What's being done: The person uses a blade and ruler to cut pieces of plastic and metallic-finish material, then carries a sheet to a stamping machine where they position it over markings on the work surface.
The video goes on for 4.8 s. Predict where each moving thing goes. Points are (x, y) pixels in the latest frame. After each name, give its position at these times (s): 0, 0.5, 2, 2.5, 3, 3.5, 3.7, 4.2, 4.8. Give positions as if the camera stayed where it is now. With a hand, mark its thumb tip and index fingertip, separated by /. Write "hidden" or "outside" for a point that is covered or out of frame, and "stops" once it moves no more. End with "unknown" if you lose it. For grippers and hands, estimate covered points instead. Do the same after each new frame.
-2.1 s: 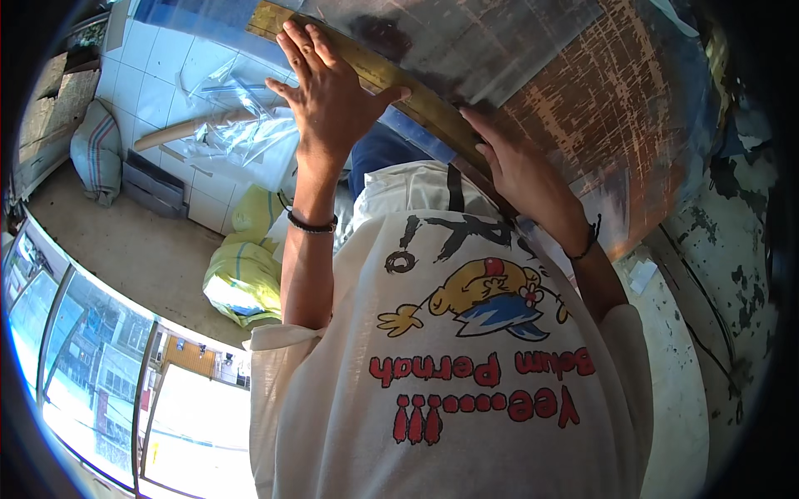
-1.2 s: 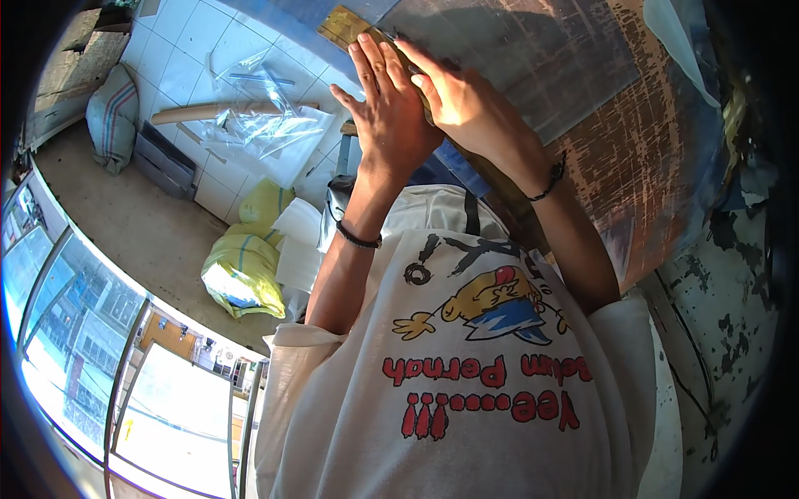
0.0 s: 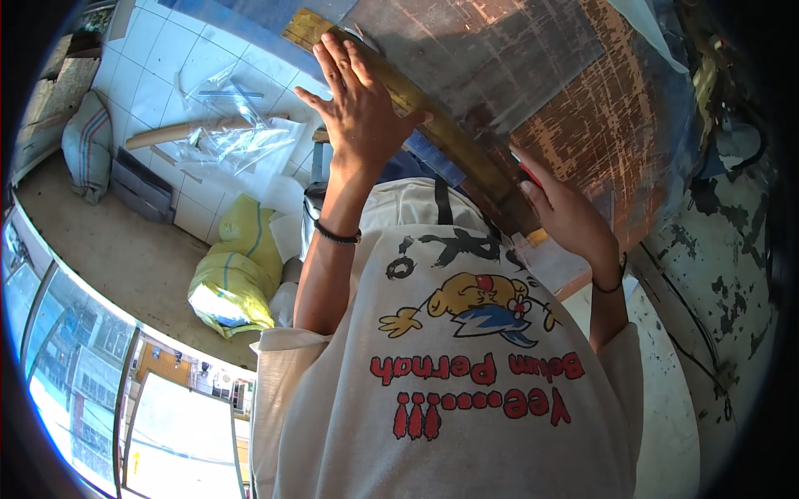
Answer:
long brass ruler: (439, 128) (417, 112) (395, 103) (393, 102) (392, 101) (391, 100) (401, 108) (522, 176) (580, 213)
red utility knife: (527, 170) (378, 48) (400, 2) outside outside outside outside (608, 135) (622, 133)
left hand: (425, 113)/(347, 44) (411, 106)/(352, 47) (435, 120)/(354, 48) unknown
right hand: (526, 191)/(515, 156) (398, 74)/(383, 40) (421, 0)/outside outside outside outside outside (602, 146)/(616, 140) (519, 184)/(537, 165)

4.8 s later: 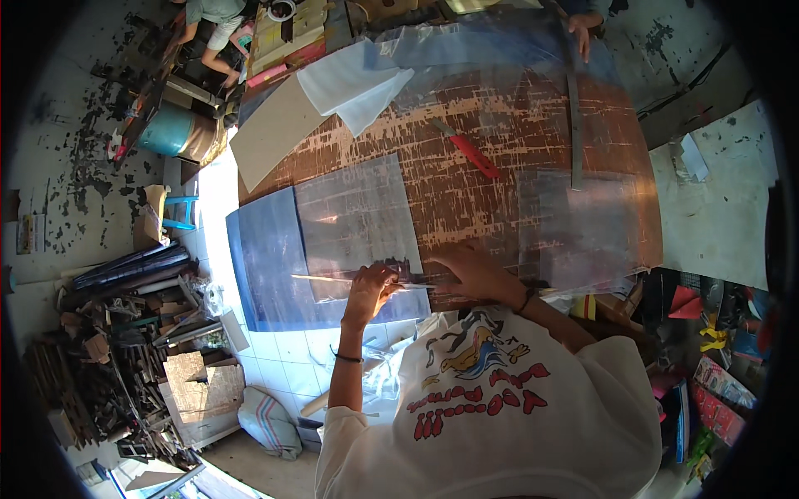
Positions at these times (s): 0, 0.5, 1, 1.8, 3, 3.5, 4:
long brass ruler: (406, 282) (508, 114) (496, 102) (540, 133) stops
clear rectangular plastic sheets: (357, 218) (357, 218) (357, 218) (353, 228) (299, 269) (469, 153) (424, 224)
left hand: (401, 289)/(396, 271) (316, 294)/(290, 315) (267, 333)/(266, 309) (235, 310)/(229, 307) (290, 188)/(291, 183) (324, 184)/(326, 174) (346, 195)/(356, 196)
right hand: (439, 281)/(435, 260) (512, 123)/(527, 122) (516, 121)/(530, 109) (378, 167)/(375, 145) (351, 245)/(358, 226) (583, 188)/(591, 189) (527, 250)/(534, 240)

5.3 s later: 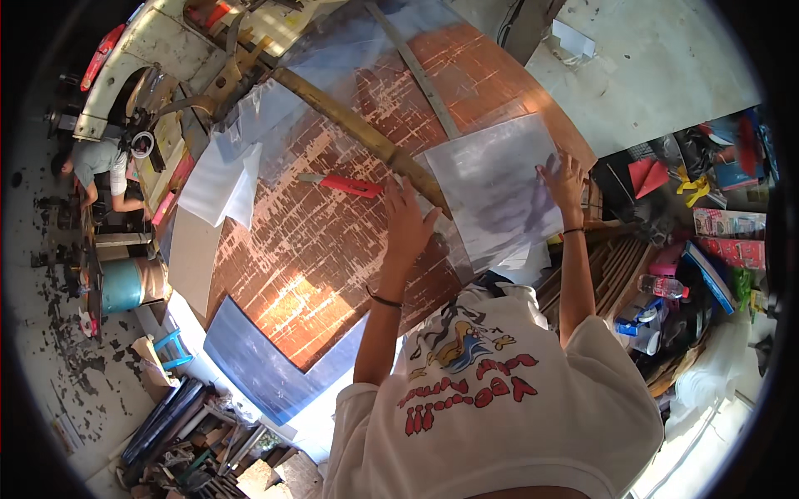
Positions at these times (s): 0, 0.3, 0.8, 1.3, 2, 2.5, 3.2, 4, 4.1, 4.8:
clear rectangular plastic sheets: (497, 190) (491, 200) (490, 224) (571, 199) (488, 125) (462, 234) (390, 239) (365, 252) stops
clear rectangular plastic sheets: (492, 167) (492, 167) (492, 167) (475, 205) hidden hidden hidden hidden hidden hidden
left hand: (437, 213)/(415, 178) (441, 221)/(402, 204) (442, 215)/(408, 197) (461, 203)/(448, 177) (399, 175)/(379, 147) (391, 251)/(381, 234) (338, 273)/(334, 274) (325, 285)/(311, 278) (328, 282)/(317, 277) (306, 289)/(311, 280)
right hand: (537, 168)/(560, 149) (537, 182)/(561, 161) (539, 224)/(556, 219) (625, 203)/(628, 194) (584, 179)/(592, 163) (513, 202)/(521, 188) (475, 214)/(491, 192) (575, 194)/(581, 202) (589, 184)/(591, 194) (423, 196)/(436, 194)

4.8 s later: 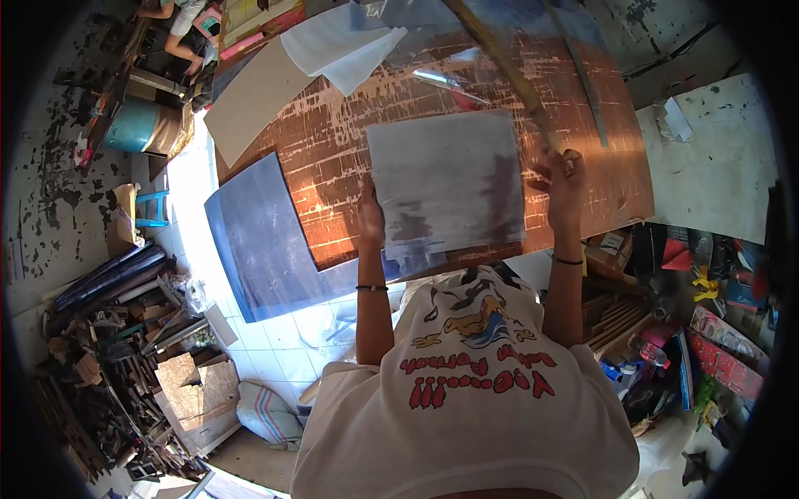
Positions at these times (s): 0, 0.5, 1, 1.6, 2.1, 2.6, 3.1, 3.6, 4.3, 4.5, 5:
red utility knife: (462, 97) (462, 97) (462, 97) (462, 97) (462, 97) (462, 97) (462, 97) (462, 97) (462, 97) (455, 93) (539, 64)
blue L-shaped plastic sheet: (260, 240) (260, 240) (272, 241) (238, 343) (234, 413) (298, 343) (319, 312) (313, 322) hidden hidden hidden
left hand: (369, 183)/(371, 179) (391, 183)/(375, 179) (258, 309)/(266, 293) (226, 400)/(222, 396) (244, 423)/(241, 429) (298, 359)/(293, 361) (343, 322)/(338, 320) (327, 328)/(328, 328) (429, 144)/(402, 105) (428, 140)/(408, 124) (426, 140)/(411, 125)
right hand: (552, 151)/(559, 156) (510, 200)/(526, 183) (508, 169)/(517, 154) (437, 142)/(439, 128) (389, 147)/(390, 136) (376, 146)/(378, 134) (450, 131)/(444, 114) (494, 148)/(498, 136) (476, 123)/(495, 103) (454, 107)/(466, 92) (537, 76)/(546, 62)

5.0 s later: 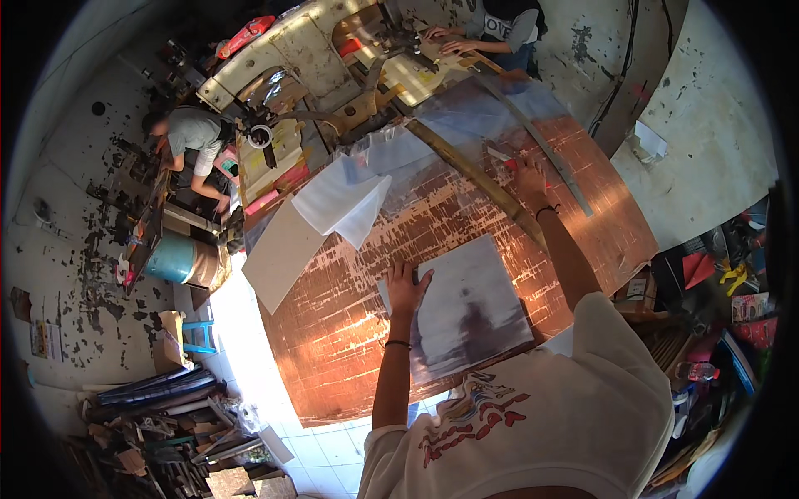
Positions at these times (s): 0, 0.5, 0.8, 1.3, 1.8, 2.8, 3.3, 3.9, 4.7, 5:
long brass ruler: (484, 182) (490, 187) (496, 198) (616, 215) (635, 431) (599, 368) hidden hidden hidden hidden
red utility knife: (511, 163) (526, 175) (526, 175) (526, 175) (526, 175) (526, 175) (526, 175) (526, 175) (525, 169) (533, 189)
left hand: (432, 271)/(416, 261) (431, 270)/(414, 263) (426, 268)/(409, 265) (423, 266)/(409, 261) (411, 258)/(399, 256) (395, 266)/(384, 265) (386, 260)/(373, 261) (400, 270)/(385, 268) (406, 304)/(370, 304) (408, 310)/(371, 311)
right hand: (514, 173)/(518, 156) (505, 211)/(517, 196) (498, 213)/(512, 198) (597, 264)/(612, 260) (579, 444)/(584, 451) (587, 370)/(589, 375) (629, 361)/(637, 357) (632, 320)/(632, 317) (532, 186)/(538, 173) (535, 199)/(537, 184)

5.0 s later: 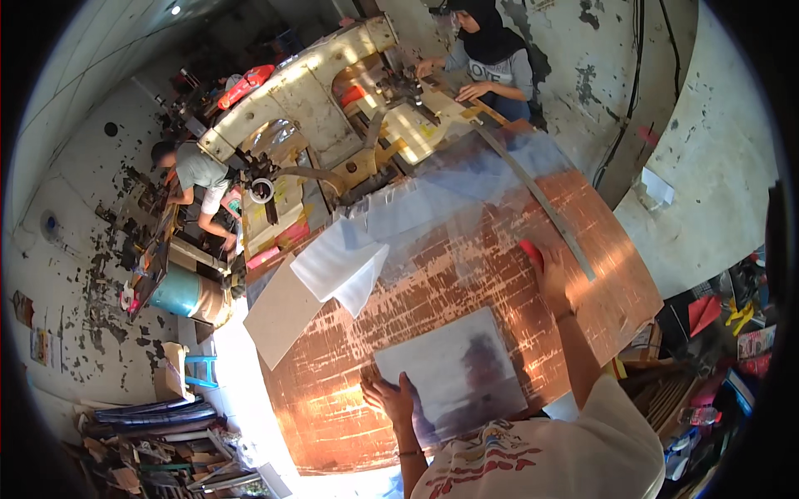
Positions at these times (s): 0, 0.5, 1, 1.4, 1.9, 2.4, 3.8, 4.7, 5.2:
red utility knife: (532, 253) (554, 311) (554, 311) (554, 311) (554, 311) (554, 311) hidden hidden hidden
clear rectangular plastic sheets: (452, 372) (452, 372) (445, 374) (452, 372) (458, 378) (361, 423) (224, 447) (187, 442) (183, 403)
left hand: (404, 374)/(367, 374) (398, 377)/(368, 376) (402, 388)/(385, 391) (399, 377)/(379, 382) (408, 378)/(385, 379) (316, 449)/(306, 438) (204, 455)/(208, 454) (181, 443)/(191, 436) (173, 404)/(180, 405)
right hand: (535, 262)/(537, 246) (512, 346)/(519, 321) (487, 380)/(495, 349) (490, 363)/(497, 334) (494, 345)/(505, 315) (432, 379)/(434, 361) (244, 428)/(247, 416) (195, 443)/(201, 443) (197, 407)/(205, 409)

